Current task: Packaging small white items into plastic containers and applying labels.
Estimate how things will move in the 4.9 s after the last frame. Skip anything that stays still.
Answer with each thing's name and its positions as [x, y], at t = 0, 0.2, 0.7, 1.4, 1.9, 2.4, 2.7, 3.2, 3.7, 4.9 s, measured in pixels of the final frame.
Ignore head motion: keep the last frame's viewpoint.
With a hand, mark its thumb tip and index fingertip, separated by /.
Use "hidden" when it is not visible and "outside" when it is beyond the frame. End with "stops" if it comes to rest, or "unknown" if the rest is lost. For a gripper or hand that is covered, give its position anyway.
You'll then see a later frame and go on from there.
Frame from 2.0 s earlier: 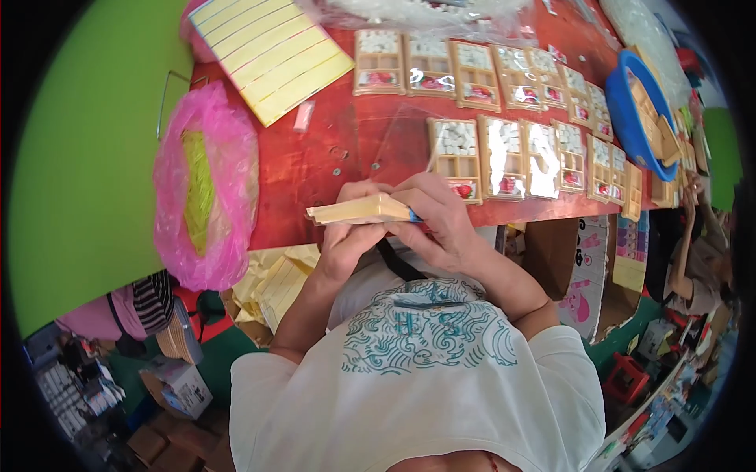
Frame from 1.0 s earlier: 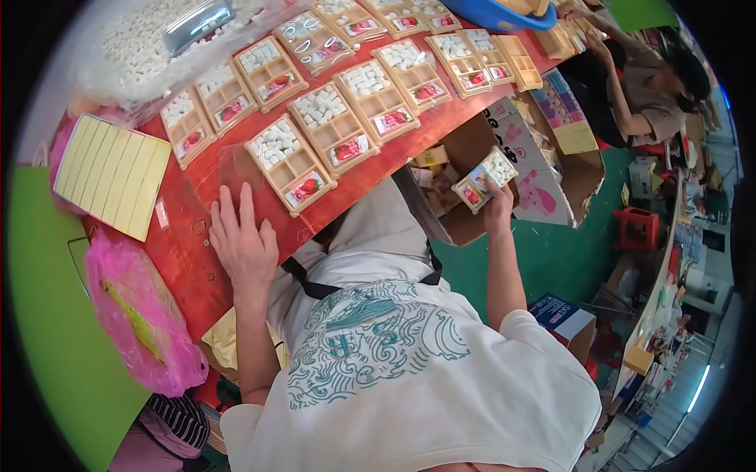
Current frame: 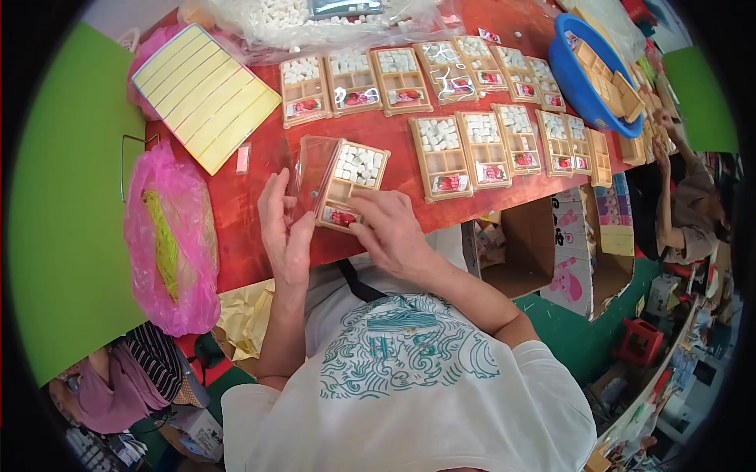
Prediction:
tan compartment tray of white pieces: [352, 186] [349, 187] [357, 179] [343, 183] [335, 207] [332, 213] [327, 219] [315, 233] stops
clear plastic lid: [315, 173] [343, 181] [357, 179] [343, 183] [335, 207] [332, 213] [327, 219] [315, 233] [315, 233] hidden
yellow label backing sheet: [206, 97] [206, 97] [206, 97] [206, 97] [206, 97] [215, 90] [198, 73] [298, 124] [285, 152] [271, 169]
purple label with barcode: hidden hidden hidden hidden hidden hidden hidden [281, 124] [280, 151] [278, 165]
left hand: [308, 216]/[287, 175] [341, 223]/[321, 179] [363, 222]/[353, 185] [381, 235]/[374, 202] [291, 191]/[284, 169] [181, 107]/[171, 109] [167, 104]/[159, 85] [225, 185]/[229, 162] [227, 200]/[233, 183] [268, 229]/[281, 220]
right hand: [358, 227]/[353, 199] [370, 195]/[374, 157] [391, 186]/[392, 153] [342, 189]/[348, 145] [329, 178]/[323, 138] [318, 183]/[313, 139] unknown

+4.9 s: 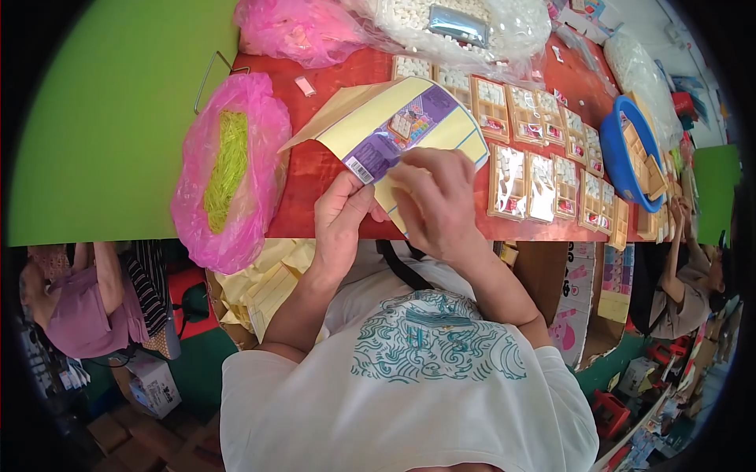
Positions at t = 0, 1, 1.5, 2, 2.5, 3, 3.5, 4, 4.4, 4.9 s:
yellow label backing sheet: [384, 136] [365, 142] [364, 144] [363, 143] [371, 153] [369, 133] [374, 134] [381, 140] [376, 148] [375, 147]
purple label with barcode: [399, 133] [390, 149] [386, 156] [371, 167] [384, 150] [401, 140] [403, 153] [419, 149] [415, 150] [409, 145]
left hand: [368, 184]/[380, 182] [370, 188]/[376, 188] [370, 188]/[378, 188] [370, 186]/[378, 190] [351, 184]/[363, 180] [371, 191]/[382, 189] [340, 169]/[359, 172] [365, 181]/[379, 184] [375, 189]/[394, 191] [384, 189]/[401, 195]
right hand: [407, 186]/[402, 164] [390, 190]/[383, 180] [389, 188]/[387, 178] [391, 174]/[384, 168] [418, 160]/[413, 139] [372, 179]/[381, 165] [378, 203]/[374, 184] [384, 199]/[391, 180] [395, 198]/[398, 182] [407, 193]/[404, 179]

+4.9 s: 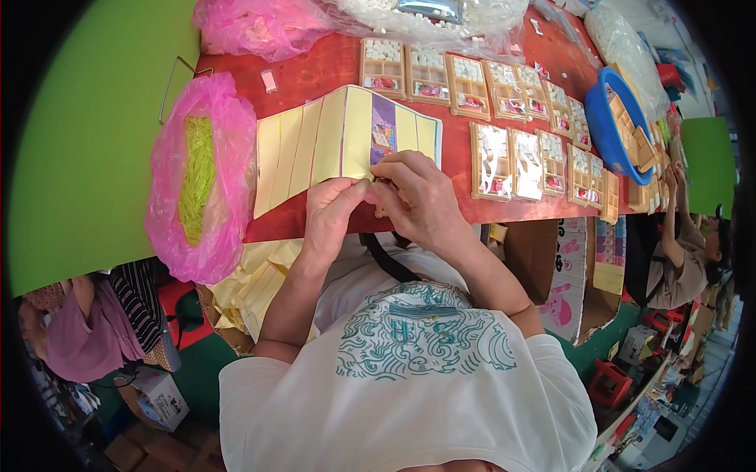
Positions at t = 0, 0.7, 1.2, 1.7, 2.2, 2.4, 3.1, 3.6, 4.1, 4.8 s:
yellow label backing sheet: [345, 139] [387, 126] [253, 44] [238, 128] [283, 134] stops
purple label with barcode: [383, 132] [456, 106] [549, 113] [480, 123] [463, 137] [459, 145] [396, 151] [417, 128] [408, 141] [452, 177]
left hand: [360, 182]/[378, 186] [304, 155]/[319, 148] [161, 45]/[171, 37] [178, 162]/[175, 154] [393, 180]/[388, 124] [430, 168]/[437, 114] [395, 135]/[409, 112] [390, 144]/[401, 138] [390, 148]/[401, 124] [368, 178]/[378, 146]
right hand: [384, 184]/[379, 170] [507, 105]/[481, 92] [575, 136]/[567, 115] [524, 118]/[503, 108] [501, 123]/[478, 114] [488, 127]/[468, 125] [421, 113]/[422, 102] [471, 103]/[484, 83] [438, 145]/[435, 141] [470, 180]/[456, 180]

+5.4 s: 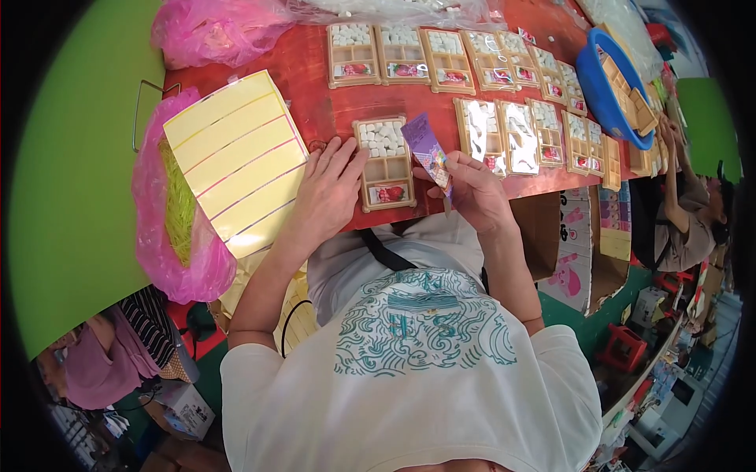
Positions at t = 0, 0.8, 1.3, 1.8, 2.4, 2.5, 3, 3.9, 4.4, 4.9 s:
tan compartment tray of white pieces: [385, 163] [388, 160] [389, 161] [389, 162] [391, 160] [391, 161] [390, 159] [396, 159] stops
clear plastic lid: [385, 163] [387, 161] [389, 161] [390, 161] [391, 160] [391, 161] [390, 159] [395, 159] stops
purple label with barcode: [430, 156] [435, 151] [390, 154] [390, 157] [386, 166] [386, 167] [383, 167] [391, 166] [395, 166] [401, 167]
left hand: [353, 181]/[363, 150] [372, 213]/[383, 187] [375, 219]/[384, 191] [381, 221]/[386, 191] [384, 218]/[385, 191] [383, 218]/[386, 192] [380, 215]/[389, 190] [387, 213]/[391, 187] stops
right hand: [451, 158]/[440, 163] [461, 151]/[449, 153] [408, 143]/[405, 151] [407, 146]/[407, 154] [398, 155]/[405, 155] [395, 156]/[403, 156] [393, 156]/[400, 158] [423, 167]/[419, 151] [408, 122]/[414, 115] [404, 119]/[407, 117]

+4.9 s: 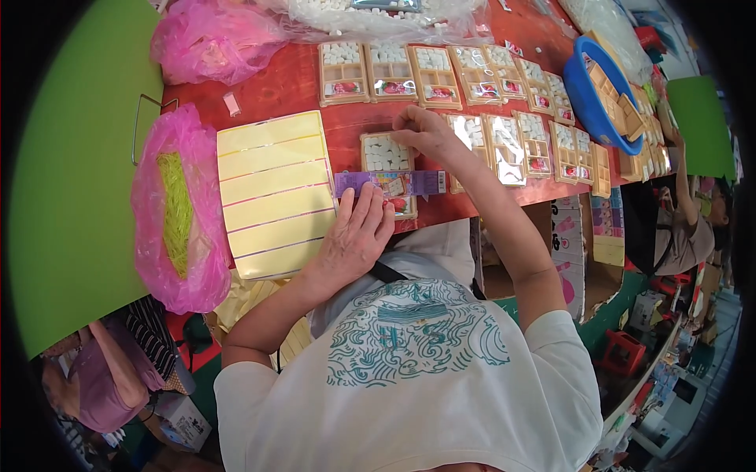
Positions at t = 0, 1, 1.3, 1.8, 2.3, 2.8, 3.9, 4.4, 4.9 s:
tan compartment tray of white pieces: [389, 176] [393, 181] [387, 192] [360, 209] [358, 264] [355, 250] [382, 255] [398, 245] [414, 231]
clear plastic lid: [389, 176] [393, 181] [387, 192] hidden hidden hidden hidden hidden hidden
purple label with barcode: [390, 183] [400, 200] [403, 209] [414, 212] [395, 245] [388, 243] [389, 234] [402, 225] [414, 226]
left hand: [380, 232]/[386, 206] [377, 199]/[375, 161] [381, 204]/[385, 170] [356, 220]/[363, 201] [370, 259]/[377, 256] [382, 244]/[373, 199] [382, 222]/[396, 195] [396, 227]/[385, 173] [391, 222]/[409, 204]
right hand: [392, 136]/[396, 134] [414, 149]/[408, 131] [399, 164]/[387, 147] [426, 192]/[427, 186] [398, 246]/[397, 234] [389, 242]/[388, 231] [405, 252]/[397, 223] [400, 245]/[415, 222] [410, 236]/[419, 227]

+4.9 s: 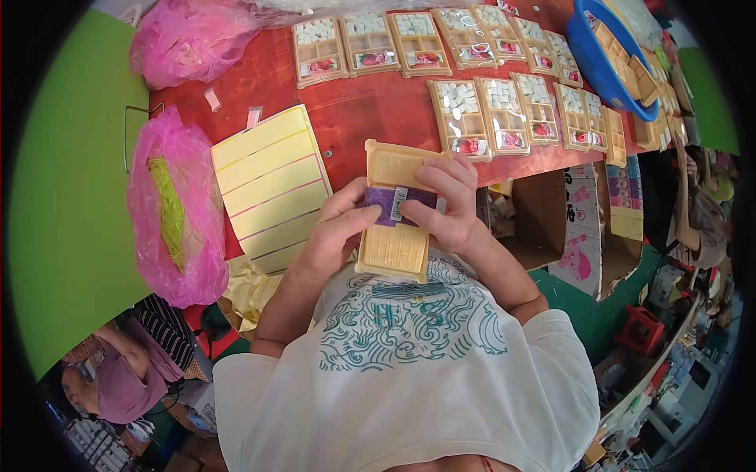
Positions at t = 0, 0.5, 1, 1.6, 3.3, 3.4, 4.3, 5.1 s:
tan compartment tray of white pieces: [399, 210] [397, 185] [400, 182] [419, 193] hidden hidden hidden hidden
yellow label backing sheet: [272, 186] [272, 186] [272, 186] [272, 186] [283, 274] [268, 297] [255, 298] [255, 298]
purple label with barcode: [399, 205] [397, 184] [400, 181] [421, 202] hidden hidden hidden hidden
left hand: [371, 203]/[393, 181] [382, 180]/[390, 156] [383, 178]/[394, 155] [399, 211]/[416, 201] [234, 283]/[233, 250] [247, 299]/[251, 271] [255, 307]/[255, 304] [314, 203]/[317, 189]
right hand: [398, 215]/[403, 206] [415, 187]/[423, 140] [411, 181]/[408, 154] [445, 191]/[431, 148] [328, 322]/[296, 322] [307, 345]/[282, 343] [346, 267]/[316, 266] [305, 136]/[288, 116]

